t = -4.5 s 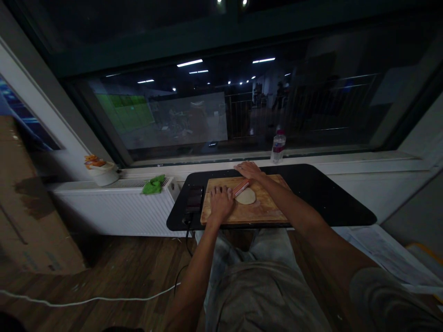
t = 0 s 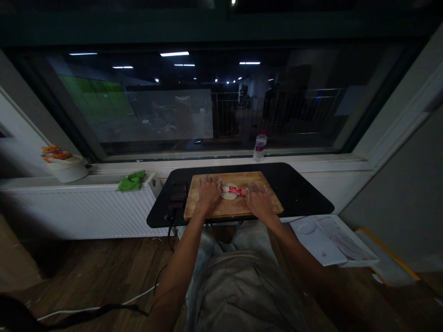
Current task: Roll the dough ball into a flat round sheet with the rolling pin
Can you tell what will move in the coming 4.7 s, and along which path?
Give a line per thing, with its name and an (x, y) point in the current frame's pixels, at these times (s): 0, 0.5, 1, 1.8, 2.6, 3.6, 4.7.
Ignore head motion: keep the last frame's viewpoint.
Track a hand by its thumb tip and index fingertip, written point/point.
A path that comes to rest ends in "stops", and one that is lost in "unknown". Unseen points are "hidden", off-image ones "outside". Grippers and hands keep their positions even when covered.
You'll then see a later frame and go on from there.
right hand: (247, 190)/(248, 184) (247, 199)/(247, 189) (241, 206)/(241, 192) (247, 186)/(248, 181) (246, 174)/(246, 171) (242, 171)/(242, 168) (249, 181)/(246, 175)

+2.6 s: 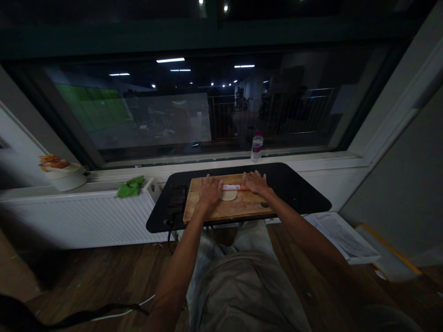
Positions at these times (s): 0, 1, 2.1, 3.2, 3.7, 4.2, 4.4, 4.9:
wooden rolling pin with red label: (231, 187) (232, 185) (232, 189) (232, 195) (234, 175) (234, 169) (231, 171) (230, 173)
right hand: (244, 175)/(244, 172) (240, 173)/(240, 170) (247, 183)/(245, 176) (248, 192)/(246, 185) (250, 181)/(246, 177) (247, 179)/(245, 173) (245, 180)/(242, 174) (243, 181)/(240, 175)

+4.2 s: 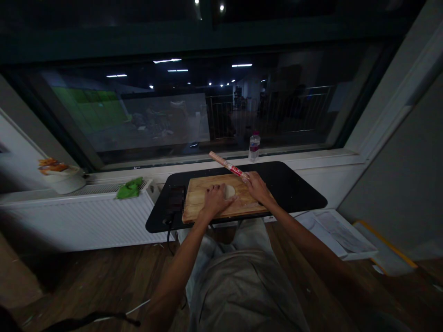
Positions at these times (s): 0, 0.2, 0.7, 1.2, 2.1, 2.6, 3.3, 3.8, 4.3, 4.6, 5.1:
wooden rolling pin with red label: (232, 169) (230, 171) (228, 172) (227, 182) (226, 186) (226, 185) (227, 187) (228, 189) stops
left hand: (235, 196)/(226, 187) (229, 200)/(227, 184) (228, 203)/(229, 186) (208, 177)/(210, 179) (215, 184)/(214, 180) unknown
right hand: (245, 178)/(243, 172) (243, 180)/(240, 174) (241, 180)/(238, 174) (240, 185)/(236, 180) (236, 177)/(233, 174) (234, 179)/(237, 170) (238, 181)/(237, 174) (239, 182)/(236, 178) (242, 183)/(242, 178) (244, 185)/(242, 182) (244, 187)/(243, 186)

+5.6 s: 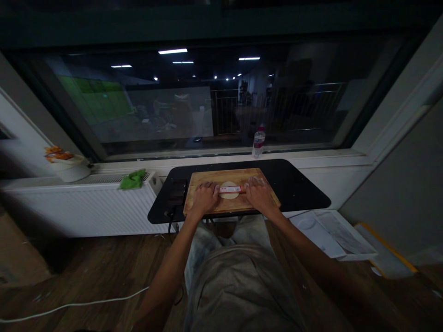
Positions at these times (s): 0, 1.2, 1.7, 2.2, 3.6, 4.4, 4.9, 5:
right hand: (246, 185)/(247, 180) (248, 192)/(248, 184) (247, 189)/(247, 181) (244, 180)/(244, 178) (241, 173)/(240, 171) (243, 177)/(243, 175) (244, 180)/(245, 180) (244, 181)/(245, 182)

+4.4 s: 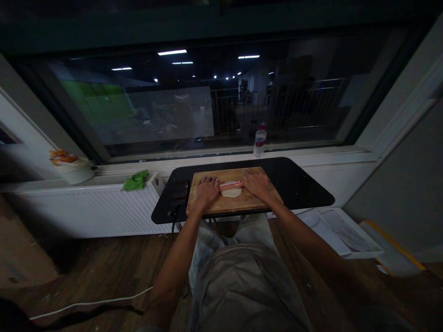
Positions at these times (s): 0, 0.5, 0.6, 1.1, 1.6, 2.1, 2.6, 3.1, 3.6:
right hand: (245, 176)/(245, 174) (246, 179)/(247, 179) (246, 180)/(247, 181) (248, 185)/(248, 181) (249, 190)/(249, 182) (248, 183)/(248, 182) (245, 175)/(245, 174) (246, 177)/(245, 173) (248, 182)/(249, 183)

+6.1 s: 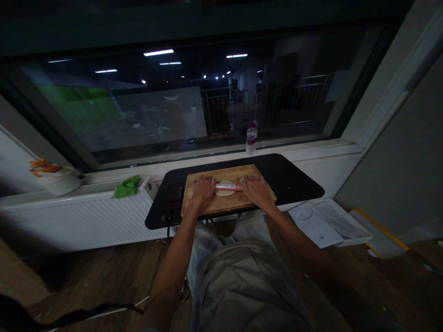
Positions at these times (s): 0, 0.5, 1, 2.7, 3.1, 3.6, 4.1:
left hand: (213, 183)/(214, 182) (214, 184)/(214, 180) (214, 184)/(214, 182) (218, 191)/(214, 184) (219, 192)/(217, 185) (216, 189)/(215, 188) (217, 188)/(216, 187)
right hand: (242, 179)/(243, 180) (238, 171)/(238, 173) (234, 168)/(233, 168) unknown

